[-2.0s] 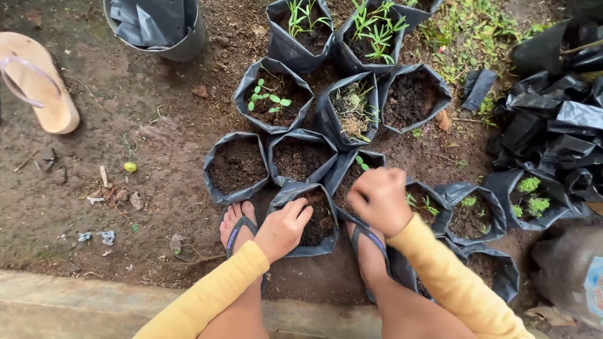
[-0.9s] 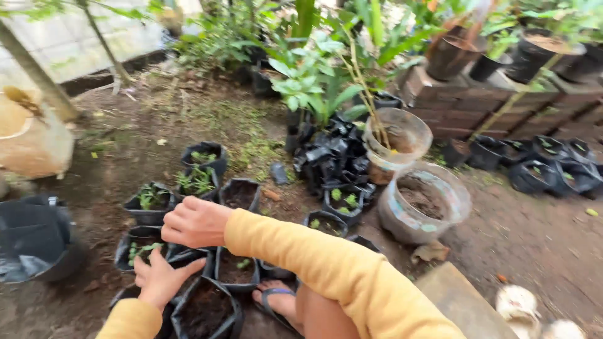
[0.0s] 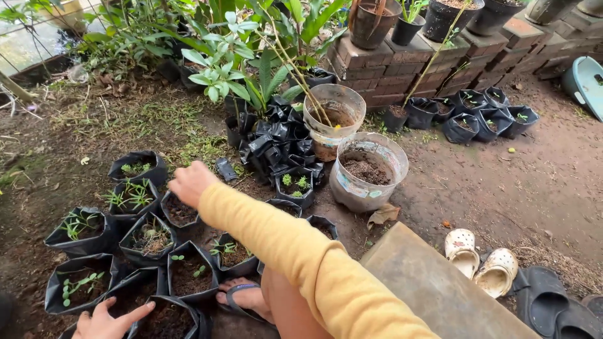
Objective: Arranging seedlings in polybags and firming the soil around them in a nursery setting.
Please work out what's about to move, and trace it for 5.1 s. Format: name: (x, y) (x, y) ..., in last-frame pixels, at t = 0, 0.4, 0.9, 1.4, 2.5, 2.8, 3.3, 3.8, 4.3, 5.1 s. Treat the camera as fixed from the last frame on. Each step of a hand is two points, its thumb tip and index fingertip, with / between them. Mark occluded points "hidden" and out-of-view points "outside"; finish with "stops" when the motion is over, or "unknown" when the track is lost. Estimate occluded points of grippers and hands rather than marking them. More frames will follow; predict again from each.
soil clump with small seedling: hidden hidden hidden hidden hidden hidden (186, 309) (175, 321) (179, 325) (165, 321)
left hand: (150, 303)/(108, 306) (158, 311)/(115, 301) (149, 310)/(114, 291) (151, 313)/(116, 294) (186, 311)/(177, 306) (187, 311)/(180, 309) (188, 305)/(184, 305) (173, 321)/(172, 323) (192, 326)/(171, 324) (180, 317)/(161, 317)
right hand: (208, 203)/(186, 186) (213, 213)/(211, 210) (180, 219)/(156, 215) (96, 249)/(89, 220) (211, 269)/(201, 258) (208, 266)/(200, 255) (205, 269)/(192, 255) (204, 269)/(192, 256) (202, 272)/(191, 259) (175, 316)/(163, 300)

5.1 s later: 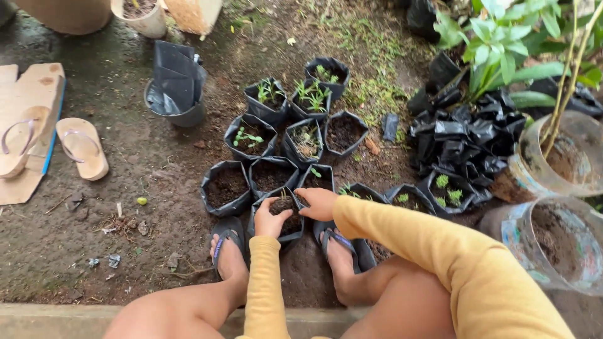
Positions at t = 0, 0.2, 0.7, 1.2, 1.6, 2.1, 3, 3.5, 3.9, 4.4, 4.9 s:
left hand: (293, 212)/(279, 200) (293, 212)/(283, 196) (279, 202)/(275, 197) (277, 202)/(274, 203) (280, 209)/(276, 209) (272, 217)/(274, 212) (276, 210)/(275, 209) (284, 208)/(279, 208) (290, 213)/(281, 206) (280, 216)/(278, 207) (287, 212)/(280, 205)
right hand: (300, 210)/(296, 191) (289, 207)/(284, 193) (285, 210)/(279, 193) (282, 213)/(279, 200) (289, 217)/(289, 205) (292, 217)/(292, 204) (291, 220)/(287, 203) (287, 218)/(289, 206) (292, 214)/(296, 208) (295, 216)/(296, 205) (302, 215)/(300, 204)

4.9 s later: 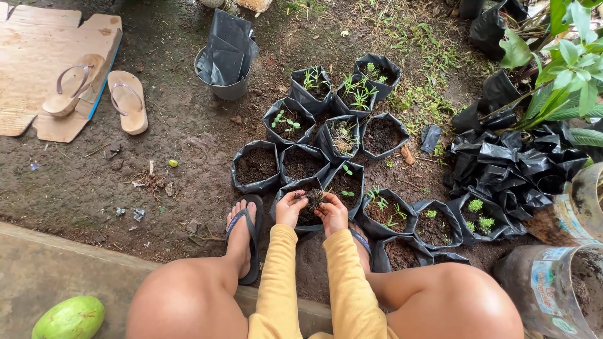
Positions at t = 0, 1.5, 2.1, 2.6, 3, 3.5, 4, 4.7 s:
right hand: (323, 205)/(323, 193) (316, 201)/(320, 193) (316, 203)/(318, 190) (309, 204)/(313, 189) (313, 202)/(320, 187) (309, 204)/(314, 190) (308, 203)/(313, 190) (313, 198)/(313, 188)

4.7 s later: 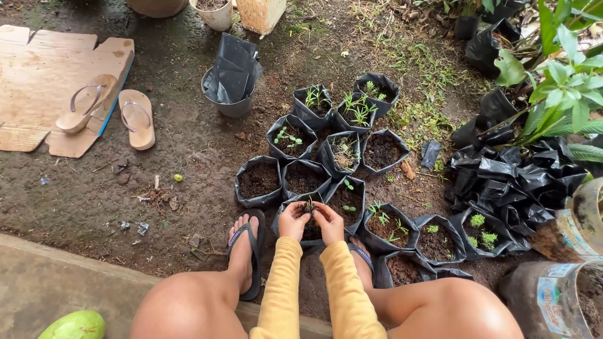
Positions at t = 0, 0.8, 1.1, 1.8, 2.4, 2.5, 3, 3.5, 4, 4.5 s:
left hand: (310, 214)/(305, 203) (307, 209)/(306, 202) (312, 212)/(306, 204) (304, 214)/(305, 209) (305, 209)/(303, 206) (304, 208)/(303, 206) (300, 206)/(299, 204) (303, 208)/(299, 203) (301, 207)/(300, 206) (315, 214)/(309, 204)

